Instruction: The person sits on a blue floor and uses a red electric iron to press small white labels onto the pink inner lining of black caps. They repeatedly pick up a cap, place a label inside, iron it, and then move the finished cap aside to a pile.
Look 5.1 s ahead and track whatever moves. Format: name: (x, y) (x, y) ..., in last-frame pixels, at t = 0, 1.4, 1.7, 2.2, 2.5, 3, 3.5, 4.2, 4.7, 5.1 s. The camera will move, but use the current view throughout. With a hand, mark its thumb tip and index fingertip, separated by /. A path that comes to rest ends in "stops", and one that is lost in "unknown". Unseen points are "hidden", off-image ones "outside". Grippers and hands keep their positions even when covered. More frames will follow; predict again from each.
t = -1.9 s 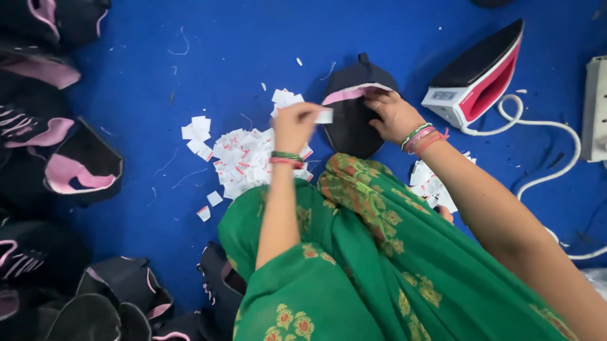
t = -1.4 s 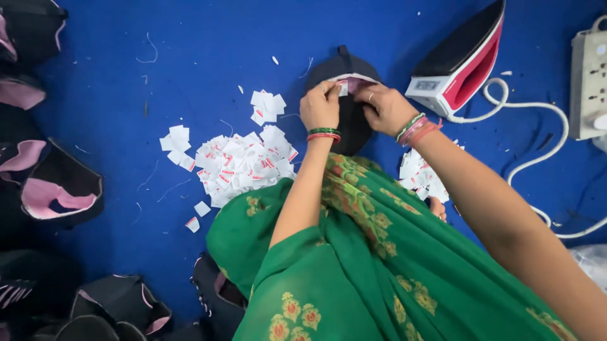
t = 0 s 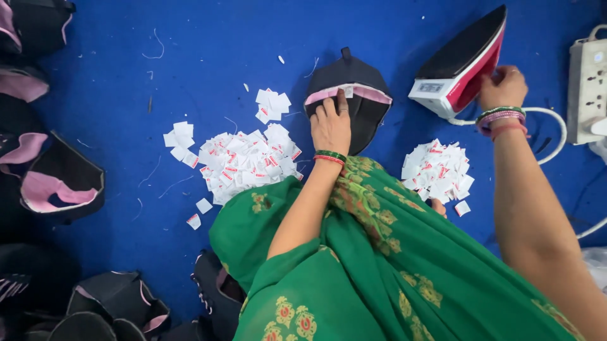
red electric iron: (462, 68) (376, 129) (387, 142) (375, 133) (379, 134) (383, 144) (372, 121) (378, 128) (377, 130) (456, 114)
small white label: (348, 92) hidden (334, 106) (334, 106) (334, 106) (334, 106) (334, 106) hidden hidden (335, 103)
left hand: (338, 113)/(338, 89) (347, 118)/(345, 89) (336, 149)/(338, 116) (324, 129)/(330, 113) (322, 126)/(324, 98) (323, 122)/(328, 95) (318, 117)/(324, 93) (323, 120)/(322, 97) (321, 126)/(325, 100) (339, 123)/(336, 100)
right hand: (486, 75)/(496, 72) (366, 111)/(371, 86) (380, 125)/(384, 97) (365, 119)/(366, 89) (369, 131)/(367, 100) (370, 139)/(369, 113) (360, 106)/(366, 78) (367, 123)/(372, 91) (368, 135)/(371, 107) (442, 104)/(452, 74)

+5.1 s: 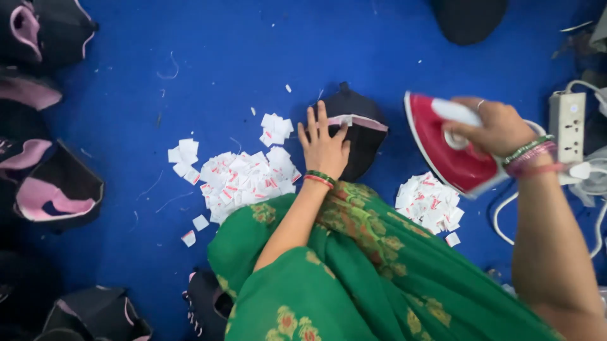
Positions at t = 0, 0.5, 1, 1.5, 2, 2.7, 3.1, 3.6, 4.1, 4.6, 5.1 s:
red electric iron: (453, 142) (455, 112) (449, 109) stops
black cap with pink lining: (353, 131) (343, 102) hidden hidden hidden hidden hidden hidden hidden hidden hidden
black cap with pink lining: (207, 303) (207, 303) (207, 303) (207, 303) (110, 208) (347, 112) (349, 115) (357, 117) (359, 117) (368, 117) (368, 117)
small white label: hidden hidden hidden hidden hidden hidden hidden hidden hidden (436, 183) (421, 173)
left hand: (346, 142)/(346, 120) (329, 67)/(335, 56) (248, 153)/(251, 111) (230, 289)/(203, 242) (147, 250)/(139, 222) (326, 143)/(288, 100) (324, 139)/(324, 113) (325, 137)/(337, 123) (328, 139)/(335, 121) (392, 156)/(402, 149) (425, 177)/(430, 165)
right hand: (441, 132)/(449, 108) (488, 97)/(473, 115) (498, 128)/(501, 122) (457, 156)/(456, 148) (430, 187)/(424, 175) (363, 135)/(370, 115) (372, 150)/(383, 131) (446, 191)/(449, 188) (429, 195)/(433, 195) (444, 181)/(442, 177) (428, 175)/(426, 176)

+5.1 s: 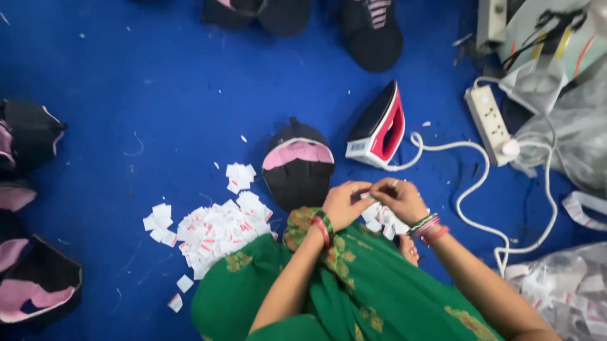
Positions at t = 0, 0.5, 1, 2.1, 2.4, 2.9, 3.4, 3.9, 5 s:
red electric iron: (378, 130) (378, 130) (378, 130) (378, 130) (374, 120) (376, 123) (339, 162) stops
small white label: (367, 194) (281, 180) (283, 155) (286, 153) (286, 153) (291, 154) hidden hidden hidden
left hand: (369, 198)/(370, 186) (276, 177)/(277, 173) (279, 151)/(279, 147) (289, 177)/(288, 155) (289, 178)/(288, 154) (291, 179)/(292, 154) (294, 180)/(293, 156) (294, 178)/(292, 156) (296, 182)/(293, 162)
right hand: (375, 193)/(374, 194) (313, 186)/(304, 175) (309, 178)/(297, 159) (312, 173)/(295, 156) (396, 112)/(390, 99) (382, 117)/(396, 96) (309, 169)/(312, 152) (308, 174)/(305, 154) (315, 176)/(312, 156)

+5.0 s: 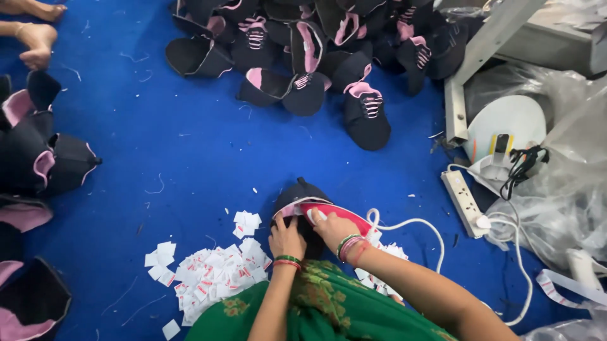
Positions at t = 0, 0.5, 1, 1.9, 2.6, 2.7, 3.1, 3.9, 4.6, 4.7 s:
red electric iron: (337, 223) (323, 217) (329, 212) (323, 223) (328, 220) (335, 223) (325, 225) (337, 236) (344, 229) (353, 244)
left hand: (297, 234)/(296, 216) (279, 243)/(279, 234) (279, 248)/(278, 236) (274, 245)/(273, 237) (269, 245)/(269, 236) (268, 242)/(268, 234) (269, 235)/(270, 229) (269, 238)/(273, 233) (296, 230)/(294, 213) (297, 240)/(296, 223)
right hand: (316, 228)/(315, 209) (302, 213)/(305, 197) (307, 221)/(307, 206) (307, 222)/(309, 203) (315, 211)/(318, 193) (320, 217)/(324, 201) (314, 223)/(318, 205) (321, 236)/(320, 218) (322, 232)/(323, 214) (334, 229)/(336, 213)

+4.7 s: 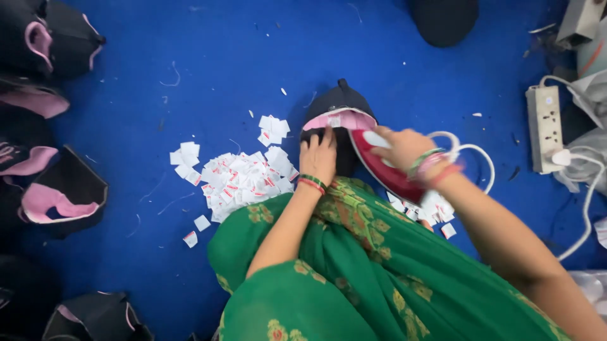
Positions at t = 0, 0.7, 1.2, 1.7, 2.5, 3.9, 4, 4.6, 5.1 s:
red electric iron: (387, 163) (417, 97) stops
black cap with pink lining: (340, 127) (322, 105) (307, 161) hidden hidden hidden hidden hidden hidden
black cap with pink lining: hidden hidden hidden outside (322, 128) (337, 129) (338, 126) stops
small white label: (334, 121) (316, 93) hidden hidden hidden hidden hidden hidden hidden
small white label: hidden hidden hidden hidden hidden (292, 156) (317, 145) (331, 130) (341, 119)
left hand: (328, 152)/(330, 133) (302, 118)/(297, 103) (267, 206)/(265, 177) (223, 325)/(210, 312) (246, 126)/(256, 113) (287, 153)/(291, 145) (310, 142)/(318, 136) (274, 151)/(275, 150) (334, 114)/(337, 114)
right hand: (375, 148)/(380, 129) (452, 75)/(438, 91) (344, 149)/(334, 138) (386, 88)/(381, 89) (337, 147)/(331, 133) (345, 152)/(344, 124) stops

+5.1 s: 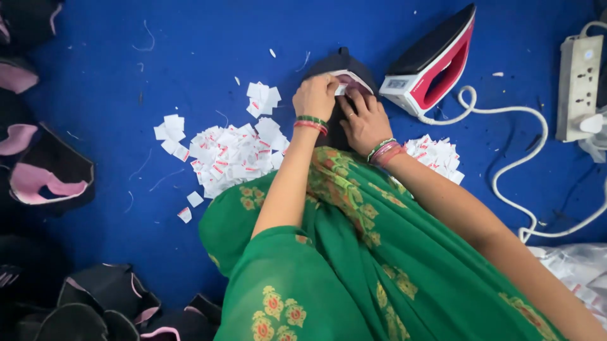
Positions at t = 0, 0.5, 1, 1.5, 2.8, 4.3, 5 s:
red electric iron: (432, 66) (432, 66) (432, 66) (432, 66) (383, 114) (377, 115) (385, 110)
left hand: (332, 83)/(336, 83) (336, 86)/(333, 84) (327, 109)/(333, 87) (329, 109)/(332, 84) (332, 114)/(335, 88) (312, 139)/(315, 127) (330, 130)/(323, 96)
right hand: (343, 125)/(340, 96) (355, 117)/(343, 89) (353, 111)/(343, 87) (474, 67)/(480, 60) (360, 113)/(370, 87) (353, 116)/(355, 86) (359, 112)/(365, 84)

